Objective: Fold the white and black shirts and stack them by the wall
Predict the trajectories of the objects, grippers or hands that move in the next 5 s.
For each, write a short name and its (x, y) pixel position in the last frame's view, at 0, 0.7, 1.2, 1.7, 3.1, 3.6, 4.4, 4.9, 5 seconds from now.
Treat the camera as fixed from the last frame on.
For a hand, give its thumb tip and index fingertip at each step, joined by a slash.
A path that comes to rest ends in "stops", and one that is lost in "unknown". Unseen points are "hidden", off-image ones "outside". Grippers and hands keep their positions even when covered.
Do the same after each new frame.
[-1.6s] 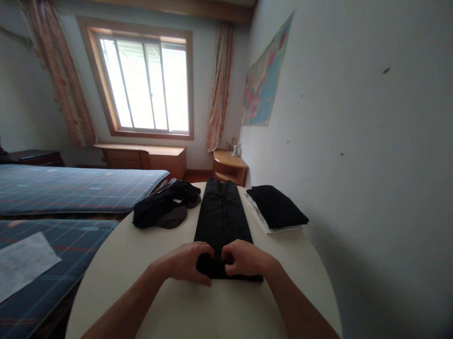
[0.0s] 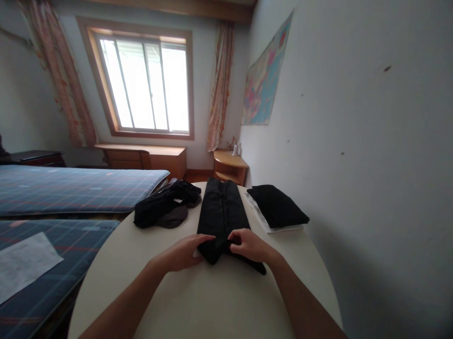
black shirt folded lengthwise: (224, 222) (224, 222) (224, 222) (224, 221) (223, 219) (223, 250) (223, 246) (222, 252) (222, 251)
left hand: (200, 263)/(216, 239) (206, 239)/(207, 239) (205, 231)/(206, 237) (205, 231)/(207, 236) (205, 242)/(208, 231) (208, 251)/(208, 249) (212, 259)/(215, 251) (208, 263)/(208, 256) (206, 264)/(204, 256)
right hand: (231, 248)/(229, 247) (231, 260)/(229, 256) (229, 246)/(225, 236) (250, 270)/(245, 261) (232, 241)/(231, 236) (232, 273)/(235, 263) (228, 252)/(224, 247) (229, 264)/(228, 256) (231, 266)/(232, 257)

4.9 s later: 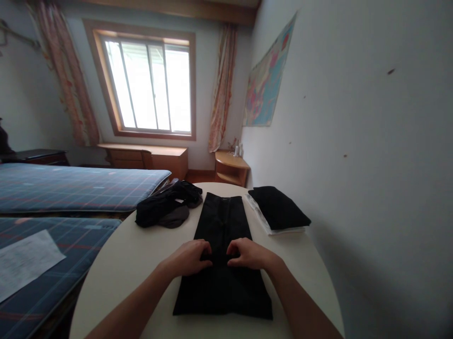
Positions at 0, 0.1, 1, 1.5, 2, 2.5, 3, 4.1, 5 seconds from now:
black shirt folded lengthwise: (223, 252) (223, 252) (227, 265) (223, 247) (230, 277) (230, 275) (228, 273) (228, 253) (225, 226)
left hand: (209, 263)/(208, 256) (207, 264)/(205, 256) (210, 249)/(214, 247) (211, 209)/(215, 207) (211, 231)/(211, 229) (215, 216)/(214, 216) (211, 218)/(210, 217) (208, 227)/(207, 221) (203, 224)/(206, 225)
right hand: (229, 265)/(229, 256) (231, 267)/(233, 258) (253, 258)/(246, 254) (237, 209)/(234, 207) (239, 232)/(236, 229) (243, 223)/(241, 221) (236, 220)/(236, 219) (234, 232)/(241, 221) (229, 247)/(235, 234)

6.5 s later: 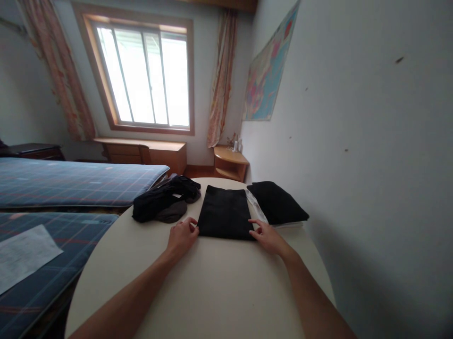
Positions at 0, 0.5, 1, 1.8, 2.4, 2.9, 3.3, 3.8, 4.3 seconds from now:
black shirt folded lengthwise: (225, 213) (225, 214) (225, 246) (224, 278) stops
left hand: (196, 228)/(196, 226) (212, 239)/(219, 227) (216, 241)/(217, 241) (215, 245)/(218, 228) (196, 226)/(196, 212) (203, 247)/(200, 215) (198, 257)/(205, 219) (185, 259)/(194, 222) (187, 257)/(196, 219)
right hand: (250, 232)/(247, 224) (231, 242)/(229, 223) (228, 246)/(225, 240) (224, 245)/(223, 227) (241, 226)/(246, 218) (237, 245)/(241, 217) (232, 264)/(226, 242) (258, 259)/(247, 245) (259, 260)/(247, 243)

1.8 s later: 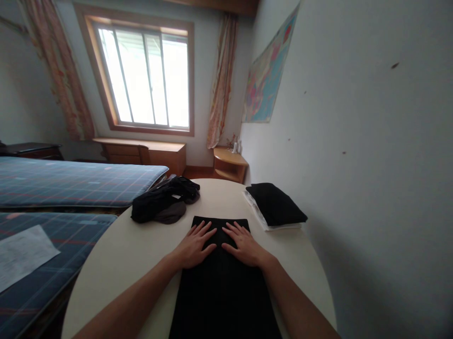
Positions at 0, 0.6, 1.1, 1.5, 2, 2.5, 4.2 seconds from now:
black shirt folded lengthwise: (223, 279) (222, 278) (222, 277) (222, 279) (222, 279) (222, 278) (221, 264)
left hand: (214, 246)/(217, 229) (195, 227)/(195, 213) (201, 248)/(199, 216) (196, 258)/(203, 220) (183, 260)/(193, 222) (186, 258)/(195, 220) (195, 217)/(197, 213)
right hand: (223, 246)/(222, 228) (240, 227)/(245, 219) (236, 246)/(240, 218) (230, 265)/(225, 243) (256, 260)/(245, 246) (258, 261)/(245, 244) (240, 215)/(241, 213)

